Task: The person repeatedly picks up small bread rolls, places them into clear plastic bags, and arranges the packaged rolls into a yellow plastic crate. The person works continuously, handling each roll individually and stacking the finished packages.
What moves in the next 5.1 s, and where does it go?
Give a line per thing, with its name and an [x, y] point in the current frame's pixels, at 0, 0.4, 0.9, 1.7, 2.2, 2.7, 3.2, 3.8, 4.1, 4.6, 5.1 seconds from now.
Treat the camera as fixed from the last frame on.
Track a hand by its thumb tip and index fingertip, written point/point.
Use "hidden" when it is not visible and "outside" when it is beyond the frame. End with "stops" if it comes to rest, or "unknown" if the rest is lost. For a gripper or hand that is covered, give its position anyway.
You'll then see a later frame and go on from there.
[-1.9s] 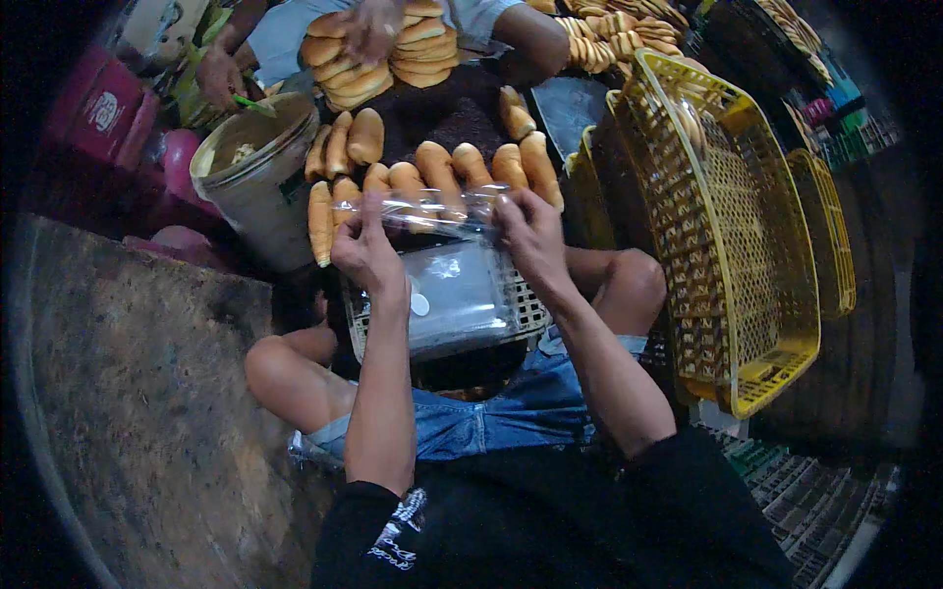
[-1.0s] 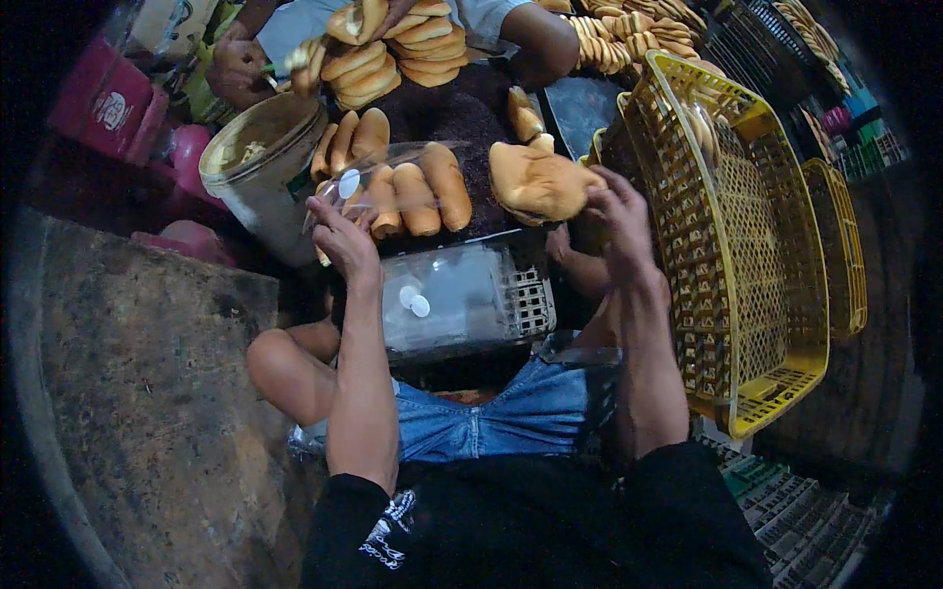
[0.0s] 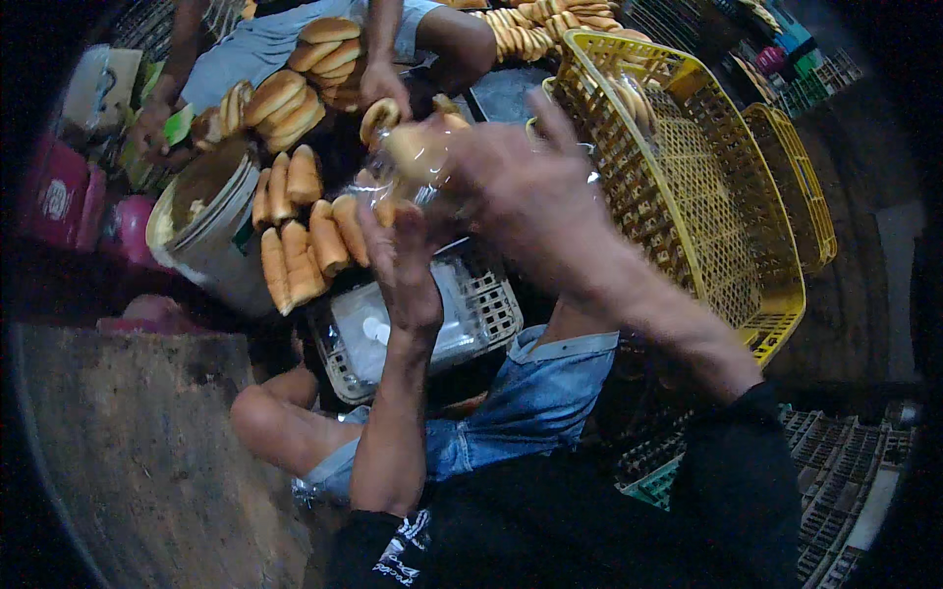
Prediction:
golden bread roll: [420, 156] [649, 106] [662, 107] [662, 107] [662, 107] [662, 107] hidden hidden hidden hidden hidden
clear plastic bag: [413, 162] [650, 108] [662, 110] [662, 110] [662, 110] [662, 110] hidden hidden hidden hidden hidden
golden bread roll: hidden hidden [414, 209] [442, 199] [416, 228] [405, 220] [462, 149] [670, 109] stops
clear plastic bag: hidden [403, 328] [404, 284] [327, 246] [334, 253] [400, 223] [458, 155] [670, 113] stops
golden bread roll: [354, 228] [354, 228] [354, 228] [354, 228] [354, 228] [354, 228] [354, 228] [354, 228] [354, 228] [354, 228] [385, 201]
clear plastic bag: hidden hidden hidden hidden hidden hidden hidden [410, 314] [434, 265] [405, 276] [282, 273]
left hand: [420, 214]/[391, 185] [435, 339]/[417, 330] [402, 273]/[422, 278] [255, 260]/[285, 255] [296, 268]/[322, 226] [379, 250]/[330, 213] [426, 187]/[434, 160] [433, 348]/[411, 354] [468, 305]/[451, 319] [344, 249]/[374, 247] [240, 302]/[264, 293]
right hand: [473, 198]/[459, 151] [647, 79]/[655, 70] [452, 254]/[447, 251] [478, 185]/[480, 174] [469, 181]/[472, 159] [472, 206]/[472, 176] [515, 207]/[483, 164] [673, 84]/[663, 90] [566, 109]/[568, 85] [484, 272]/[480, 265] [400, 243]/[412, 211]

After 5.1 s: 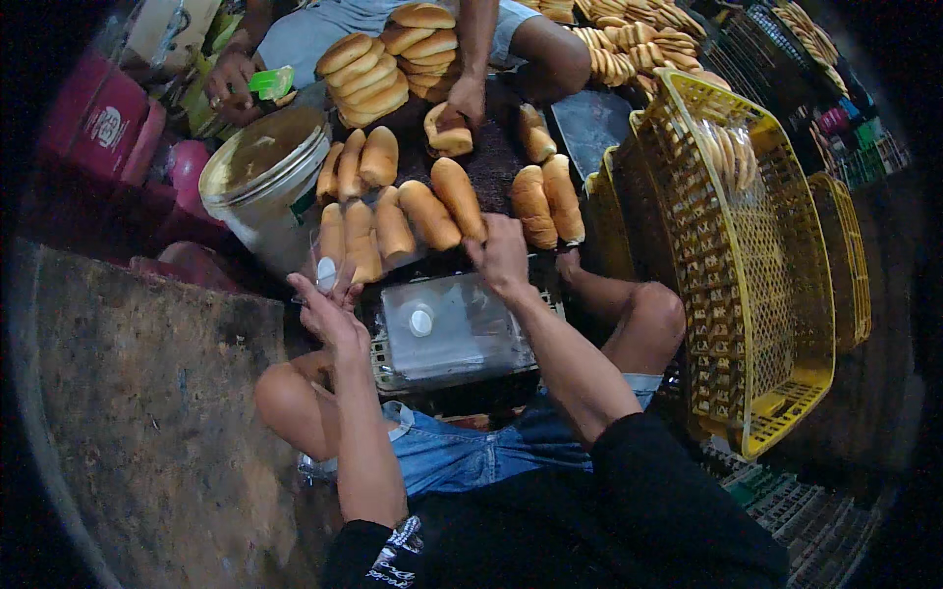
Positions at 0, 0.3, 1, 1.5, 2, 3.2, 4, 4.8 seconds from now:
golden bread roll: [460, 200] [580, 220] [536, 168] [756, 170] [776, 179] hidden hidden hidden
clear plastic bag: [348, 253] [412, 221] [565, 185] [758, 174] [778, 182] hidden hidden hidden
golden bread roll: hidden hidden hidden [460, 211] [460, 211] [500, 198] [754, 104] [771, 170]
clear plastic bag: hidden hidden hidden [438, 337] [456, 294] [470, 198] [754, 100] [773, 174]
clear plastic bag: hidden hidden hidden hidden hidden hidden [459, 316] [487, 240]
left hand: [290, 272]/[316, 266] [314, 228]/[347, 224] [431, 202]/[452, 176] [476, 354]/[450, 352] [468, 293]/[498, 317] [352, 245]/[373, 212] [523, 306]/[489, 308] [402, 266]/[438, 281]
right hand: [464, 244]/[482, 215] [637, 201]/[631, 181] [523, 232]/[496, 188] [753, 137]/[765, 140] [503, 287]/[510, 287] [560, 212]/[530, 186] [768, 135]/[778, 110] [546, 258]/[544, 260]

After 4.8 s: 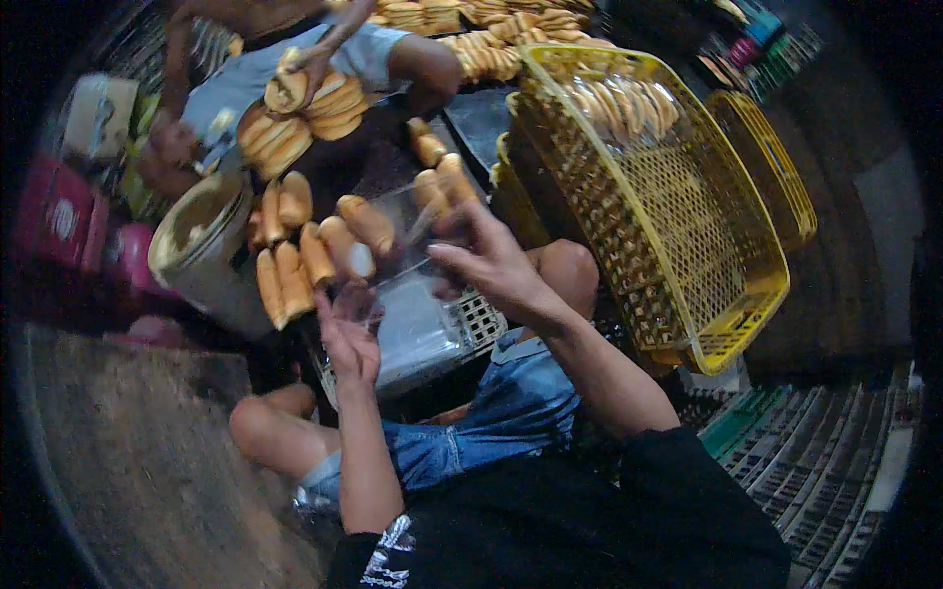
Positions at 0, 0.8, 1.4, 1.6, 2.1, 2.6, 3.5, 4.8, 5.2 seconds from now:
golden bread roll: [367, 224] [367, 224] [399, 219] [481, 211] [338, 247] [576, 57] hidden hidden hidden
clear plastic bag: [386, 243] [375, 241] [296, 273] [317, 244] [343, 264] [577, 56] hidden hidden hidden
golden bread roll: hidden hidden hidden hidden hidden [376, 224] [376, 224] [415, 205] [307, 255]
clear plastic bag: hidden hidden hidden hidden hidden hidden [356, 306] [321, 247] [307, 265]
left hand: [325, 286]/[360, 292] [316, 249]/[322, 244] [228, 314]/[250, 298] [235, 278]/[271, 254] [286, 270]/[322, 235] [433, 240]/[428, 256] [381, 316]/[374, 331] [268, 255]/[278, 243] [267, 278]/[301, 251]
right hand: [434, 241]/[437, 245] [425, 256]/[424, 263] [427, 215]/[422, 207] [540, 200]/[521, 173] [380, 253]/[386, 204] [596, 104]/[597, 85] [374, 317]/[381, 289] [454, 171]/[457, 148] [348, 274]/[356, 233]

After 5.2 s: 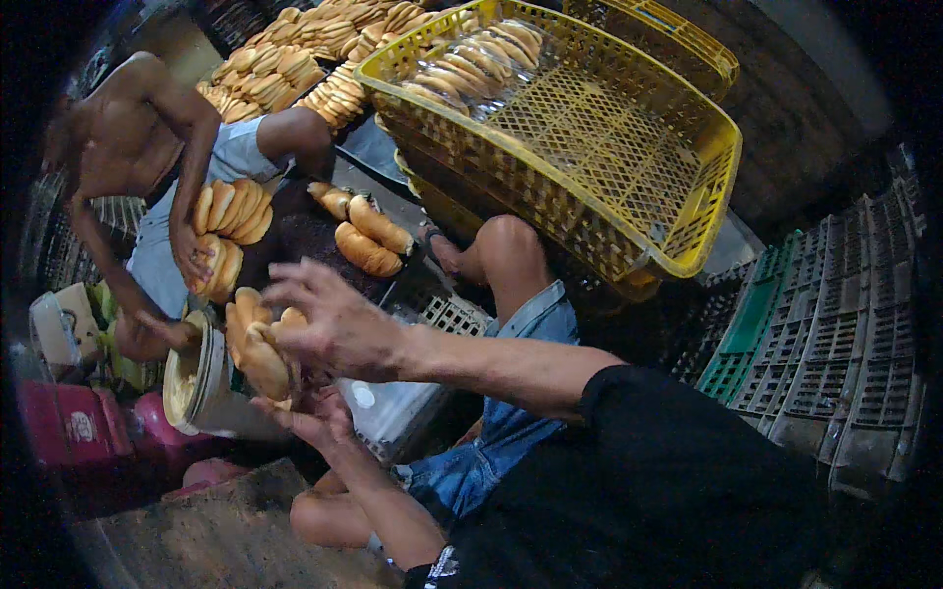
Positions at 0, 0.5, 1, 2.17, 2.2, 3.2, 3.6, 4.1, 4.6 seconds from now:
golden bread roll: [267, 361] [482, 88] [495, 124] stops
clear plastic bag: [271, 368] [479, 90] [497, 126] stops
golden bread roll: hidden [321, 298] [321, 298] [336, 281] [338, 272] [355, 129] [521, 100] stops
clear plastic bag: hidden [391, 371] [352, 369] [266, 353] [265, 352] [345, 138] [521, 103] stops
clear plastic bag: hidden hidden hidden hidden hidden hidden [390, 374] [345, 351] [326, 329]
left hand: [252, 393]/[272, 354] [417, 372]/[403, 399] [373, 365]/[390, 378] [233, 417]/[244, 396] [232, 414]/[243, 392] [316, 296]/[341, 285] [413, 376]/[412, 399] [325, 377]/[329, 377] [298, 367]/[331, 333]
right hand: [292, 365]/[278, 330] [486, 99]/[497, 77] [371, 363]/[373, 351] [351, 246]/[343, 235] [357, 229]/[346, 221] [387, 158]/[370, 125] [446, 82]/[432, 63] [367, 334]/[376, 331] [331, 305]/[330, 301]

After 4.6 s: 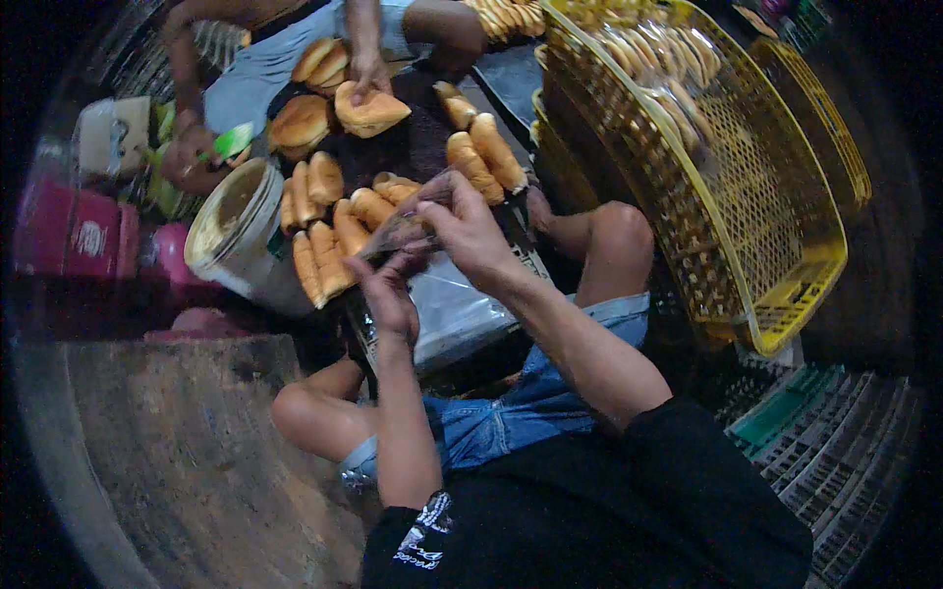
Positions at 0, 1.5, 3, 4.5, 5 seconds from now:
golden bread roll: [401, 191] [356, 239] hidden hidden hidden
clear plastic bag: [405, 228] [357, 245] hidden hidden hidden
golden bread roll: hidden [402, 198] [402, 198] [319, 225] [685, 26]
clear plastic bag: hidden hidden [427, 212] [323, 231] [682, 26]
left hand: [356, 254]/[403, 234] [325, 261]/[349, 243] [333, 239]/[348, 221] [294, 268]/[317, 237] [488, 308]/[445, 318]
right hand: [426, 207]/[426, 203] [391, 265]/[382, 238] [507, 234]/[502, 233] [368, 254]/[364, 232] [696, 54]/[697, 26]

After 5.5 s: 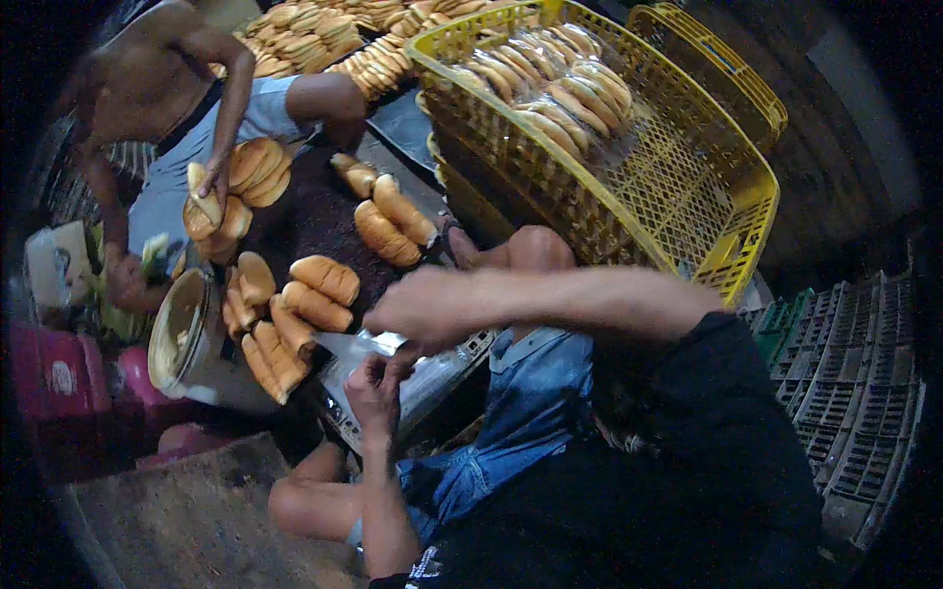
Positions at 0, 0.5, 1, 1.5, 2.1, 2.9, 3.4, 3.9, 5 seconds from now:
golden bread roll: [326, 280] [326, 280] [357, 265] [306, 313] [590, 29] hidden hidden hidden hidden
clear plastic bag: [361, 353] [320, 349] [270, 347] [310, 317] [587, 32] hidden hidden hidden hidden
golden bread roll: hidden hidden hidden hidden [323, 276] [323, 276] [323, 276] [327, 277] [391, 250]
clear plastic bag: hidden hidden hidden hidden [394, 366] [388, 358] [324, 312] [270, 357] [283, 352]
left hand: [401, 357]/[396, 367] [258, 350]/[269, 342] [227, 393]/[238, 371] [273, 360]/[279, 325] [420, 342]/[389, 362] [396, 362]/[401, 388] [262, 352]/[279, 337] [245, 396]/[264, 369] [207, 384]/[248, 379]
right hand: [369, 327]/[339, 300] [365, 309]/[369, 312] [388, 252]/[378, 236] [328, 302]/[323, 253] [606, 46]/[617, 32] [394, 251]/[410, 215] [360, 294]/[362, 309] [354, 298]/[342, 268] [421, 183]/[396, 176]

